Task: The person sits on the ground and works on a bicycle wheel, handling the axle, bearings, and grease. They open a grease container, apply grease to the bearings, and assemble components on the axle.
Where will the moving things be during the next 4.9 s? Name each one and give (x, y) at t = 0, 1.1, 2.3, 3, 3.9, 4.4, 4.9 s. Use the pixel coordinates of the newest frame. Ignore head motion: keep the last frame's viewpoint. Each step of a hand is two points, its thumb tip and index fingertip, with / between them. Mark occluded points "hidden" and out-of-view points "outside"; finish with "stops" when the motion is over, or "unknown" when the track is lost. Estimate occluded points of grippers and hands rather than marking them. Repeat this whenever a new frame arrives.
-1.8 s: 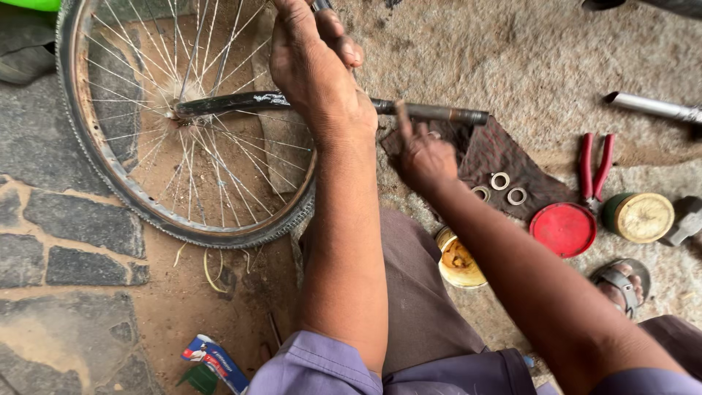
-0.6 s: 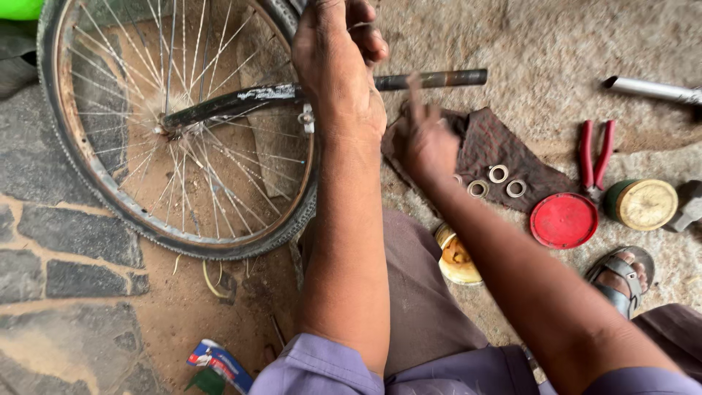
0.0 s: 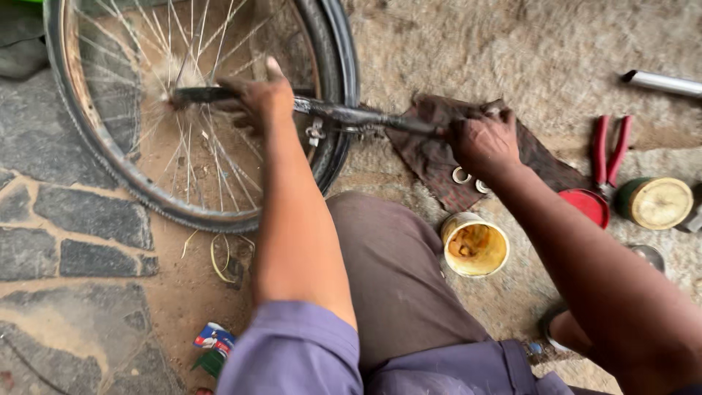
bicycle wheel with black fork: (195, 97) (204, 112) (189, 108) (189, 110) (196, 112) (192, 108) (191, 108)
left hand: (272, 61)/(215, 74) (275, 84)/(233, 93) (270, 94)/(223, 89) (277, 94)/(227, 93) (275, 96)/(228, 93) (271, 98)/(228, 94) (270, 93)/(228, 89)
right hand: (445, 136)/(455, 138) (452, 281)/(457, 253) (405, 150)/(395, 120) (438, 149)/(444, 137) (419, 123)/(397, 126) (493, 122)/(483, 135) (510, 125)/(481, 143)

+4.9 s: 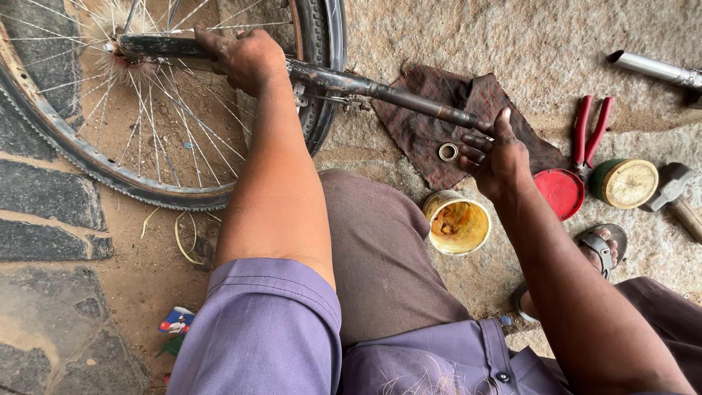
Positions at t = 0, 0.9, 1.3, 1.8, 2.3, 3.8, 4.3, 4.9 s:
right hand: (510, 108)/(477, 124) (463, 154)/(502, 123) (445, 167)/(488, 134) (454, 156)/(494, 136) (483, 145)/(481, 136) (458, 138)/(479, 114) (472, 149)/(487, 119) (499, 137)/(492, 136)

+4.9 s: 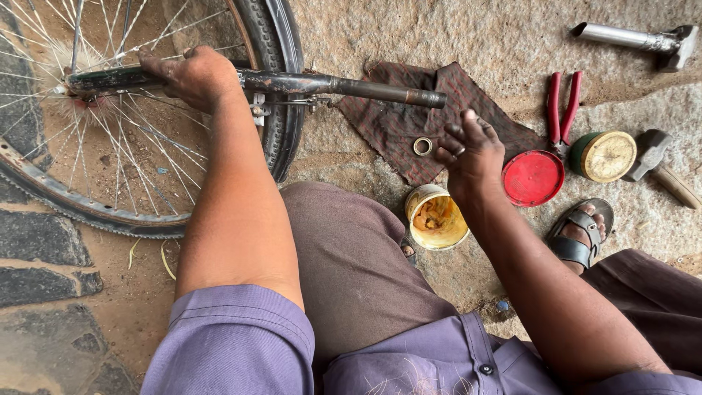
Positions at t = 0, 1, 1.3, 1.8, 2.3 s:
red round lid: (533, 178) (533, 178) (533, 178) (533, 177) (443, 212)
left hand: (187, 59)/(132, 55) (187, 63)/(133, 61) (189, 57)/(130, 58) (173, 35)/(128, 56) (167, 0)/(119, 40)
right hand: (470, 115)/(464, 114) (470, 104)/(474, 93) (431, 133)/(457, 103) (507, 194)/(580, 160) (451, 239)/(434, 214)

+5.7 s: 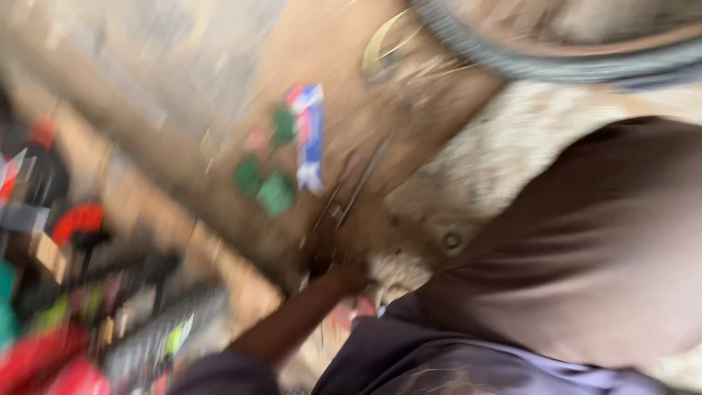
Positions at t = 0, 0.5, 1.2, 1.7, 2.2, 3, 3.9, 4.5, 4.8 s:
left hand: (404, 261)/(404, 241) (480, 140)/(473, 125) outside outside outside outside outside outside outside

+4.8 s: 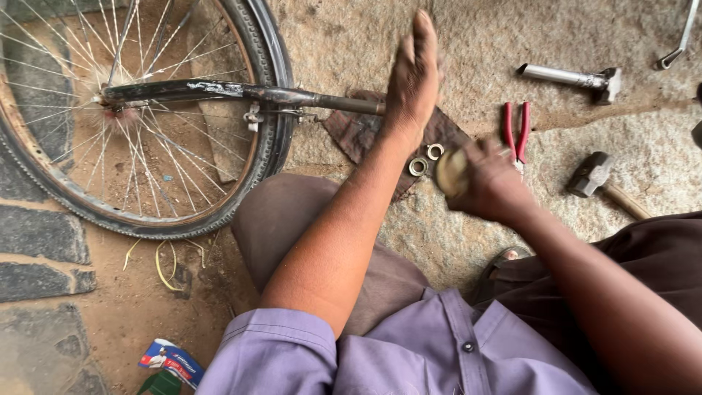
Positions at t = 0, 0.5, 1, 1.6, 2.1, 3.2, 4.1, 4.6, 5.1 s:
round green jar: (446, 178) (433, 220) stops
cream round lid: (455, 172) (467, 176) (513, 201) stops
left hand: (421, 22)/(427, 43) (385, 18)/(407, 26) (404, 39)/(410, 42) (431, 47)/(413, 46) (438, 40)/(421, 43) (472, 97)/(473, 91) (487, 96)/(498, 89) (490, 105)/(500, 83) (488, 105)/(496, 82)
right hand: (447, 198)/(452, 134) (456, 201)/(461, 175) (474, 177)/(478, 172) (425, 222)/(426, 219) (429, 232)/(428, 214) (491, 121)/(520, 76) (496, 120)/(515, 83) (496, 116)/(515, 81) (502, 114)/(513, 82)

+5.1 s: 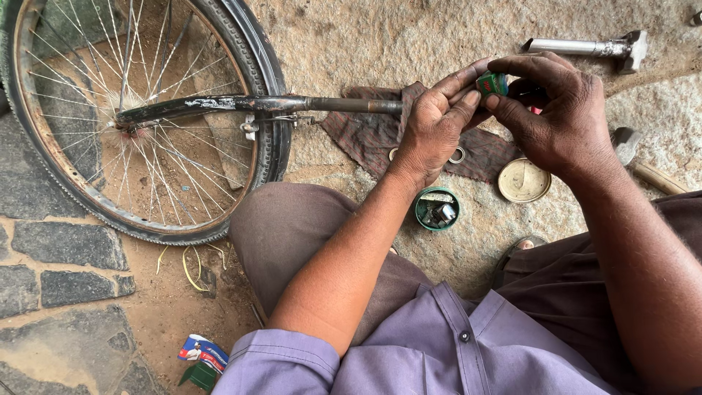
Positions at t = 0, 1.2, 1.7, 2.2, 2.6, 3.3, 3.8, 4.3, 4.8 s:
small green box: (491, 84) (505, 95) (495, 97) (495, 100) (504, 97) (502, 94) (517, 76) (521, 69) (518, 75)
left hand: (476, 92)/(486, 65) (480, 102)/(488, 84) (467, 95)/(478, 74) (470, 98)/(481, 75) (470, 104)/(478, 74) (474, 100)/(487, 86) (500, 81)/(514, 63) (506, 76)/(522, 59) (497, 70)/(518, 61)
right hand: (486, 104)/(497, 66) (488, 103)/(502, 79) (490, 118)/(514, 77) (488, 114)/(507, 79) (486, 115)/(511, 69) (485, 109)/(501, 77) (495, 94)/(498, 55) (502, 84)/(508, 72) (496, 91)/(505, 67)

